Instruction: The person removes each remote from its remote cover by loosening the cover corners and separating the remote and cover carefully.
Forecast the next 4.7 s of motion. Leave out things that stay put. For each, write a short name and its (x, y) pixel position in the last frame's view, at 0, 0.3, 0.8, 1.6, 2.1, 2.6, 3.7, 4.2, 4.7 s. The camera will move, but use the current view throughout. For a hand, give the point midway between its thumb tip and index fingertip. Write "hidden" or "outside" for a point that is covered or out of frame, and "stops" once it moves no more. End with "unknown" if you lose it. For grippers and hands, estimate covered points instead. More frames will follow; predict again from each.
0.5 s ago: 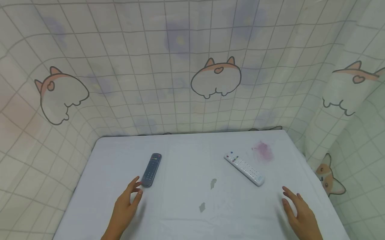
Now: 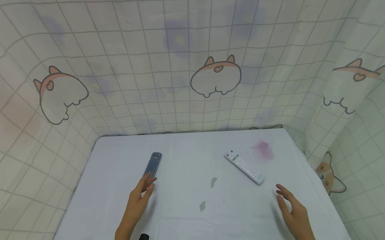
left hand: (154, 176) (164, 172) (180, 168) (202, 161) (211, 157) (216, 152) (225, 151) (223, 152) (218, 151)
right hand: (273, 187) (270, 185) (265, 183) (262, 179) (265, 177) (266, 174) (259, 173) (257, 174) (253, 175)

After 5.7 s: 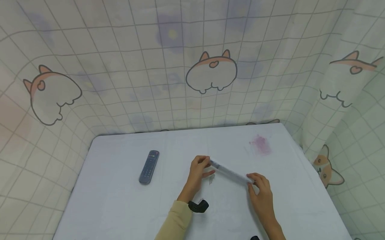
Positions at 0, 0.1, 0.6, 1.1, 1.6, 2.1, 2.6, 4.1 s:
white remote in clear cover: (232, 173) (230, 173) (225, 175) (222, 177) (221, 178) (221, 183) (219, 185) (217, 195)
left hand: (208, 156) (207, 157) (203, 162) (200, 165) (200, 171) (201, 180) (202, 185) (206, 194)
right hand: (246, 179) (245, 180) (242, 182) (241, 181) (241, 180) (238, 178) (236, 176) (226, 172)

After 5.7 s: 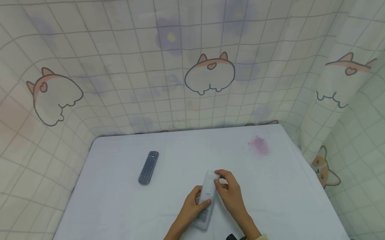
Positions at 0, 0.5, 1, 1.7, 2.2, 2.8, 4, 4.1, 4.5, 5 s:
white remote in clear cover: (207, 199) (207, 200) (207, 201) (207, 200) (207, 201) (207, 203) (207, 211) stops
left hand: (209, 191) (210, 192) (210, 194) (209, 194) (209, 194) (209, 196) (208, 205) (208, 205) (209, 204) (208, 202)
right hand: (213, 174) (215, 176) (216, 176) (217, 176) (219, 175) (219, 177) (221, 184) stops

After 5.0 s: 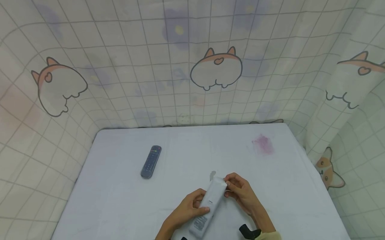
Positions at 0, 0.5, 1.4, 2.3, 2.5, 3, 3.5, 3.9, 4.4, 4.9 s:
white remote in clear cover: (208, 206) (207, 202) (207, 197) (206, 193) (206, 193) (206, 196) (204, 198) (202, 195) stops
left hand: (210, 199) (209, 195) (208, 190) (206, 186) (207, 187) (207, 187) (206, 188) (204, 187) (202, 187) (205, 184)
right hand: (224, 179) (222, 175) (219, 173) (218, 170) (219, 171) (219, 172) (219, 173) (219, 173) (217, 173) (214, 170)

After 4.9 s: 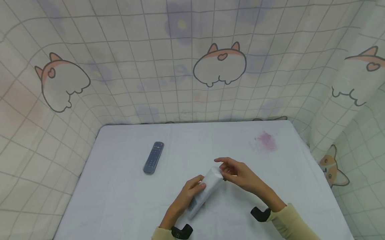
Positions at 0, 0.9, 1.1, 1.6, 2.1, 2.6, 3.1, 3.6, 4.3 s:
white remote in clear cover: (205, 191) (206, 192) (206, 192) (208, 192) (210, 189) (210, 187) (212, 185) (215, 178) (210, 172)
left hand: (207, 181) (208, 182) (208, 182) (210, 183) (209, 183) (208, 183) (209, 181) (212, 177) (209, 171)

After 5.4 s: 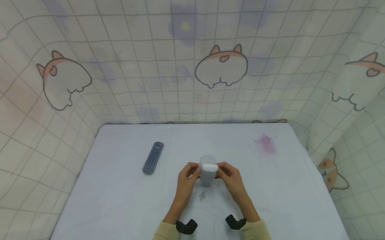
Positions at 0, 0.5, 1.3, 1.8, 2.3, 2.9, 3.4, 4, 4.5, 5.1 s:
left hand: (201, 165) (200, 165) (199, 168) (198, 170) (198, 171) (197, 173) (197, 174) stops
right hand: (213, 166) (211, 167) (211, 169) (212, 171) (212, 172) (212, 173) (212, 175) stops

